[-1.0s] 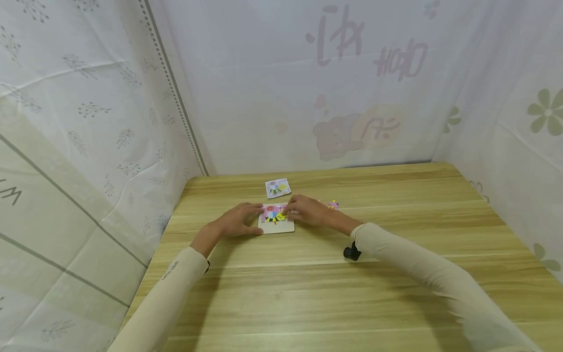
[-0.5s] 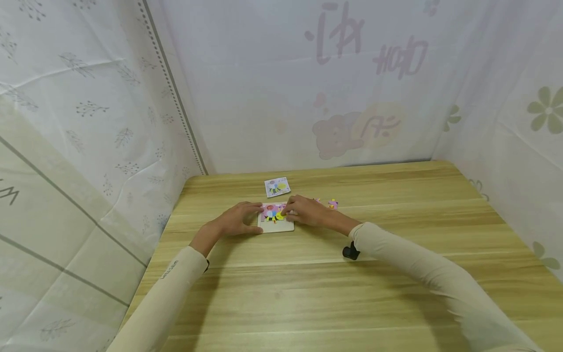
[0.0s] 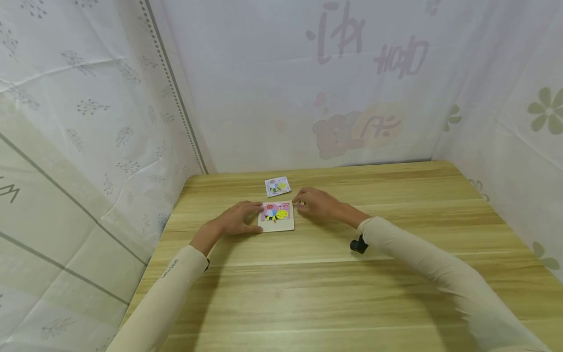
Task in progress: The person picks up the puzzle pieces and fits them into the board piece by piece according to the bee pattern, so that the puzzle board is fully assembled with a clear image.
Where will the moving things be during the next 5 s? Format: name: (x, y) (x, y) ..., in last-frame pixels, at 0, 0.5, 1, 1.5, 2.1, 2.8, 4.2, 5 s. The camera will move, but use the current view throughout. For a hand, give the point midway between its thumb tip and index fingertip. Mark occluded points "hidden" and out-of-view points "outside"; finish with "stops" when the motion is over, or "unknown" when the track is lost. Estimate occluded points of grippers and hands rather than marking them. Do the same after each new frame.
pink corner puzzle piece: (299, 205) (299, 209) (293, 210) (279, 215) (268, 219) (265, 224) stops
right hand: (289, 208) (293, 209) (287, 212) (273, 218) (261, 225) (257, 227) (276, 220) (308, 202)

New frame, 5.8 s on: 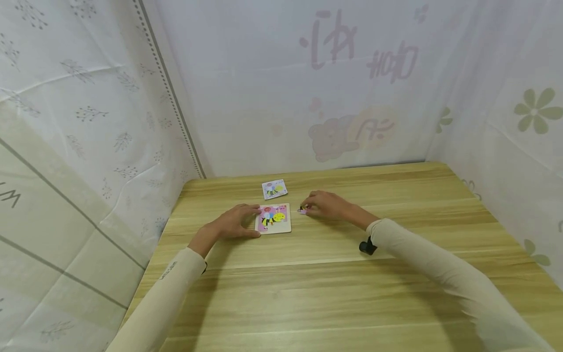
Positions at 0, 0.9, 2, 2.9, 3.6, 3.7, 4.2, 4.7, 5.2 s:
pink puzzle piece with black bee stripes: (304, 210) (281, 220) (271, 224) stops
right hand: (298, 211) (275, 223) (265, 229) (269, 227) (297, 214) (301, 212) (318, 206) (323, 207) (317, 209)

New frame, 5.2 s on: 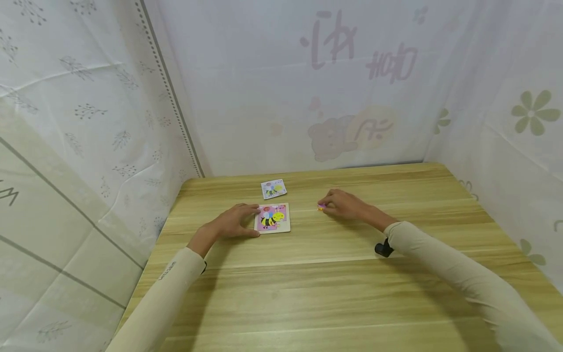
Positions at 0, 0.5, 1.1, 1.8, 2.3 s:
pink and yellow-orange puzzle piece: (322, 207) (309, 211) (295, 216) (283, 224) (280, 225)
right hand: (316, 209) (302, 215) (288, 219) (278, 225) (275, 227)

